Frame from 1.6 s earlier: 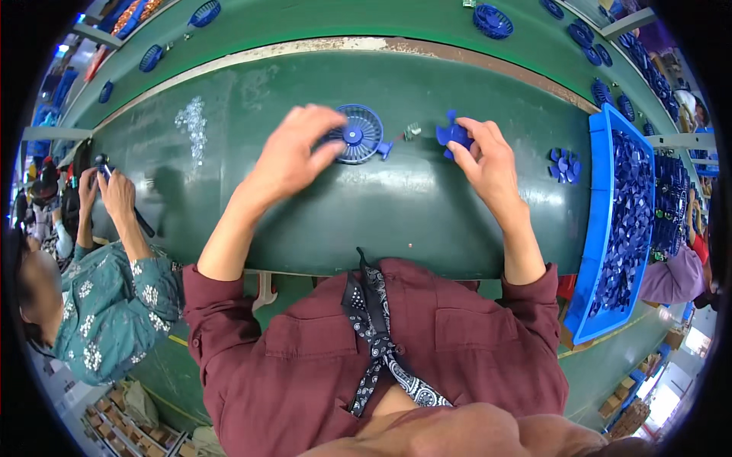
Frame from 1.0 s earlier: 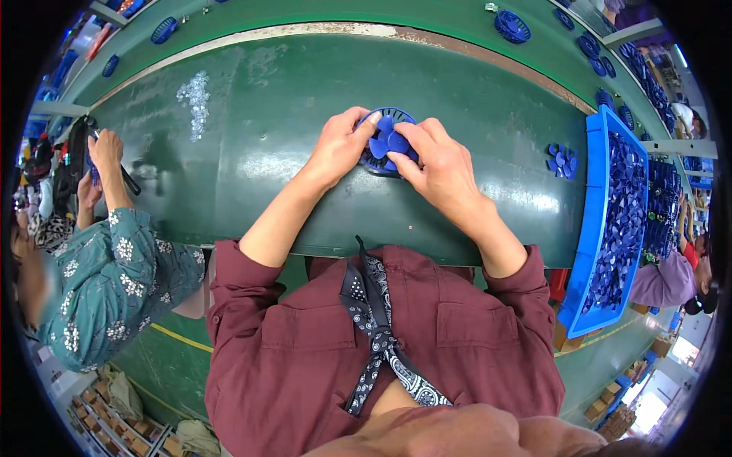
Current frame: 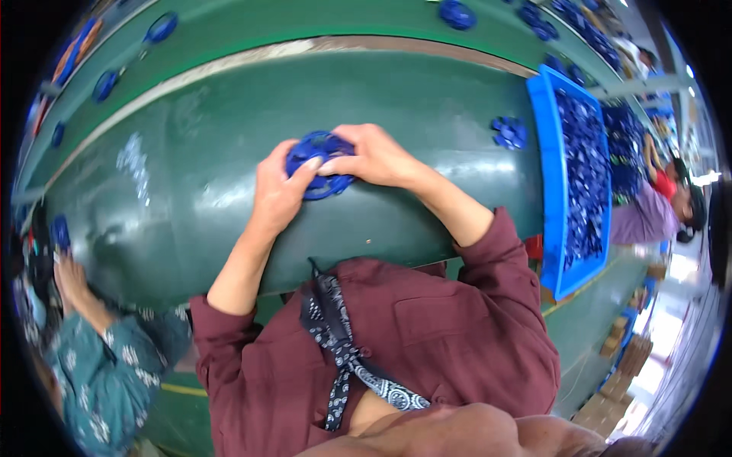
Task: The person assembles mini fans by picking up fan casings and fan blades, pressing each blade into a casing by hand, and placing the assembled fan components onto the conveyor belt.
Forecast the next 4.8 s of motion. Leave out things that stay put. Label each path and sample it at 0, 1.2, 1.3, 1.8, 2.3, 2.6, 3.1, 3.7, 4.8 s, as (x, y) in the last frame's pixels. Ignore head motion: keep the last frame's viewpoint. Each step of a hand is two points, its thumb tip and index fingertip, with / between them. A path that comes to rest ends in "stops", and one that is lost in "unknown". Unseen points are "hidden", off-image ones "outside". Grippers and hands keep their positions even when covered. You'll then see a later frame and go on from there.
blue round fan casing: (320, 165) (471, 19) stops
blue round fan casing: (161, 27) (120, 73) (123, 72) (169, 40) (215, 140) (215, 155) (215, 155) (215, 155) (290, 131)
blue round fan casing: hidden (192, 16) (192, 16) (212, 9) (282, 141) (284, 144) (320, 131) (326, 136) (453, 24)
blue fan blade: (509, 133) (396, 112) (396, 112) (399, 100) (406, 111) (411, 124) (398, 136) (296, 155) hidden
blue fan blade: (509, 135) (397, 123) (397, 123) (397, 118) (395, 120) (387, 133) (387, 133) hidden (382, 138)
left hand: (316, 158)/(307, 145) (143, 76)/(134, 65) (137, 76)/(131, 65) (192, 25)/(198, 19) (237, 151)/(254, 129) (293, 114)/(303, 95) (307, 120)/(311, 125) (320, 140)/(315, 127) (276, 121)/(275, 119)
right hand: (325, 167)/(334, 147) (409, 136)/(399, 115) (413, 137)/(403, 116) (405, 139)/(396, 115) (402, 138)/(396, 107) (409, 130)/(409, 104) (396, 138)/(400, 109) (334, 148)/(330, 115) (386, 145)/(382, 121)

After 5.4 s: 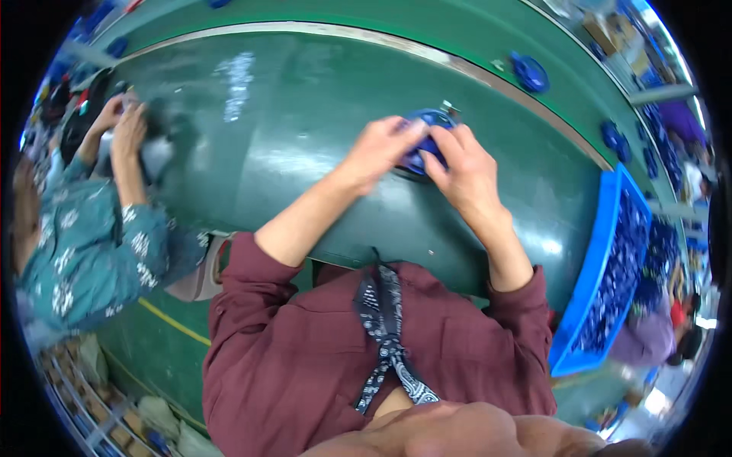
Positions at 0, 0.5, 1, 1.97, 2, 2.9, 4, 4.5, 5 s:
blue round fan casing: (426, 139) (421, 147) (473, 63) (600, 111) stops
blue round fan casing: hidden outside outside (274, 4) (288, 2) (423, 157) (443, 139) stops
blue fan blade: (426, 144) (437, 155) (474, 67) hidden hidden hidden hidden hidden hidden
blue fan blade: hidden hidden hidden hidden hidden (584, 213) (561, 180) (527, 209) (513, 214)
left hand: (424, 126)/(429, 132) (432, 158)/(426, 139) (408, 122)/(395, 96) (276, 8)/(277, 4) (284, 9)/(286, 3) (399, 128)/(400, 122) (416, 133)/(414, 135) (421, 143)/(424, 140) (422, 132)/(428, 140)
right hand: (432, 157)/(436, 134) (441, 161)/(447, 135) (481, 78)/(489, 75) (615, 238)/(625, 241) (620, 237)/(630, 243) (489, 188)/(509, 154) (563, 183)/(567, 169) (527, 223)/(536, 205) (510, 223)/(520, 205)

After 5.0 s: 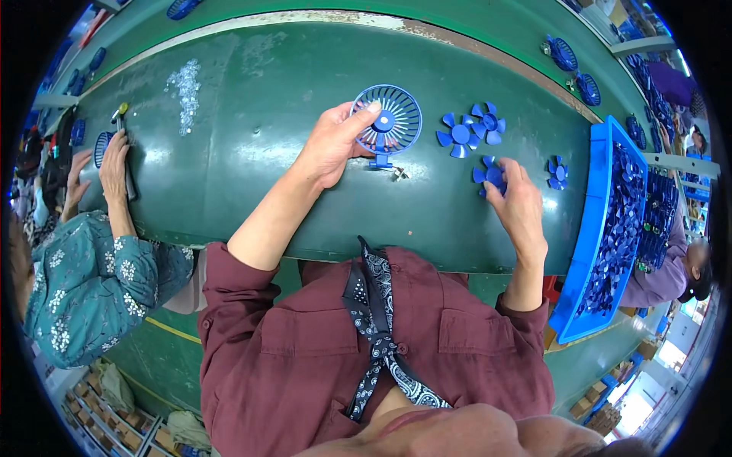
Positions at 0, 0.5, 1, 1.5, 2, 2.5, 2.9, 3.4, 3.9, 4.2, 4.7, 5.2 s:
blue round fan casing: (385, 119) (374, 114) (380, 121) (395, 128) (390, 130) (472, 16) (566, 57) stops
blue round fan casing: hidden hidden outside outside outside outside outside (388, 106) (391, 129) (394, 137) (389, 129) (428, 74)
blue fan blade: (492, 176) (380, 117) (388, 121) (396, 128) (392, 127) (470, 16) (516, 17) (516, 17) hidden hidden hidden hidden
blue fan blade: (557, 173) (557, 173) (557, 173) (557, 173) (557, 173) (557, 173) (550, 169) (531, 160) (529, 164) (418, 143) (392, 125) (420, 71)
left hand: (376, 105)/(386, 111) (382, 108)/(390, 110) (389, 117)/(387, 107) (401, 122)/(400, 108) (391, 123)/(386, 109) (319, 30)/(300, 10) outside (338, 116)/(357, 105) (376, 98)/(367, 96) (381, 104)/(391, 116) (392, 118)/(389, 106) (371, 94)/(364, 78)
right hand: (491, 186)/(500, 165) (389, 137)/(388, 110) (407, 132)/(423, 94) (402, 140)/(404, 111) (404, 133)/(411, 105) (480, 47)/(482, 44) (542, 166)/(553, 149) (536, 171)/(543, 153) (524, 170)/(535, 158) (423, 164)/(430, 137) (404, 132)/(412, 98) (436, 80)/(441, 77)

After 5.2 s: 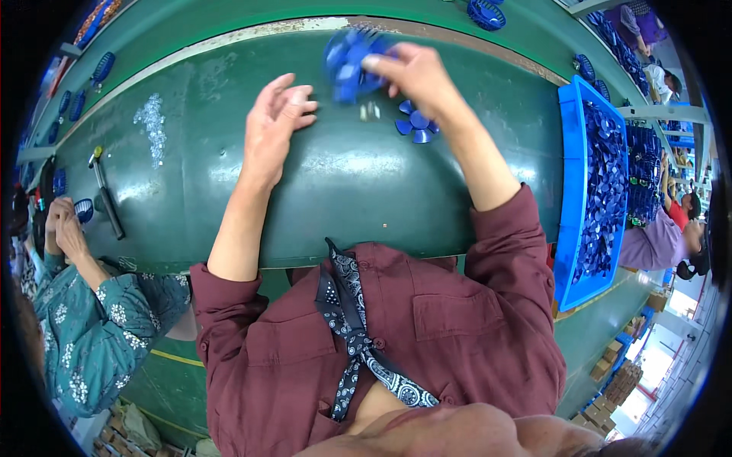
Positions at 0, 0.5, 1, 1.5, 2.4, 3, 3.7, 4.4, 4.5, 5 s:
blue round fan casing: (355, 63) (514, 15) stops
blue round fan casing: (103, 66) (103, 66) (103, 66) (103, 66) (314, 110) (340, 114) (320, 106) (342, 110) (373, 61) (461, 15)
blue fan blade: (417, 121) (416, 130) (462, 112) (443, 118) (446, 117) (408, 138) (309, 110) (322, 111) (353, 60) hidden
blue fan blade: (439, 111) (439, 111) (439, 111) (439, 111) (439, 111) (439, 111) (439, 111) (439, 111) (441, 113) (449, 125)
left hand: (305, 94)/(301, 82) (338, 118)/(334, 107) (335, 115)/(327, 100) (156, 37)/(140, 40) (352, 137)/(351, 122) (332, 96)/(323, 96) (310, 97)/(325, 100) (323, 110)/(316, 96) (316, 104)/(308, 89) (244, 40)/(235, 32)
right hand: (370, 68)/(378, 64) (419, 145)/(421, 108) (467, 125)/(465, 97) (450, 131)/(448, 106) (456, 128)/(450, 105) (420, 145)/(414, 122) (326, 127)/(320, 99) (341, 110)/(349, 103) (370, 71)/(376, 67) (457, 133)/(459, 114)

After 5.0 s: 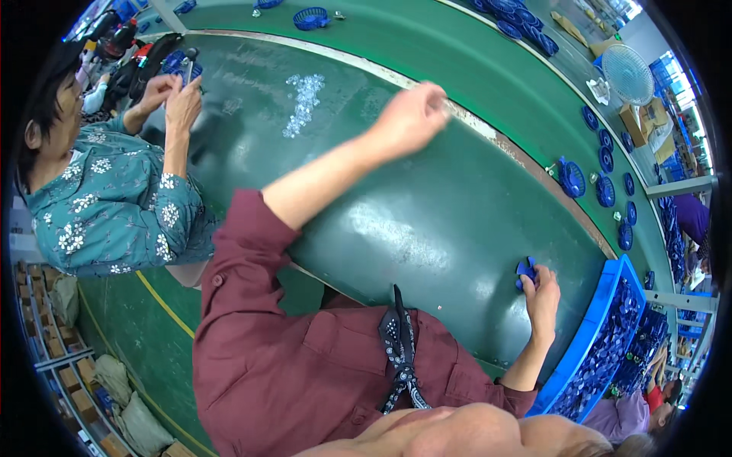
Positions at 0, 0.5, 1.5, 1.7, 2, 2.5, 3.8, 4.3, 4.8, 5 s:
blue round fan casing: (311, 18) (315, 23) (467, 214) (479, 222) (477, 226) (471, 234) (570, 162) stops
blue round fan casing: (268, 2) (268, 2) (268, 2) (268, 2) (268, 2) (268, 2) (268, 2) (311, 11) (302, 16) (369, 44)
blue fan blade: (527, 274) (512, 264) (506, 263) (503, 257) (502, 254) (451, 224) hidden hidden hidden hidden
left hand: (440, 112)/(434, 95) (323, 39)/(320, 36) (440, 180)/(431, 172) (451, 192)/(448, 197) (453, 191)/(455, 203) (457, 218)/(457, 210) (452, 207)/(453, 194) (325, 28)/(317, 18) (305, 27)/(304, 25) (343, 55)/(347, 51)
right hand: (526, 280)/(535, 267) (512, 274)/(521, 258) (521, 275)/(528, 264) (501, 271)/(513, 254) (499, 262)/(511, 247) (451, 236)/(463, 216) (606, 307)/(604, 303) (611, 331)/(614, 330) (512, 278)/(531, 260) (518, 275)/(532, 259)

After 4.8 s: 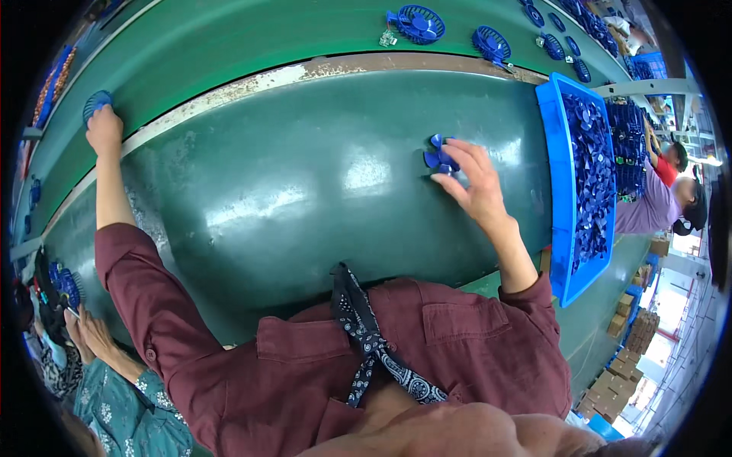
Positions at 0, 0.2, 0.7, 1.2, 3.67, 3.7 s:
blue round fan casing: (98, 107) (154, 89) (341, 250) (376, 275) (610, 116) (610, 116)
blue fan blade: (441, 158) (442, 160) (414, 176) (354, 200) hidden hidden
left hand: (108, 113)/(106, 111) (144, 116)/(144, 108) (298, 167)/(287, 150) (331, 173)/(344, 179) (113, 346)/(87, 346) (98, 372)/(71, 375)
right hand: (441, 177)/(448, 150) (446, 168)/(449, 146) (413, 185)/(418, 162) (364, 215)/(365, 196) unknown

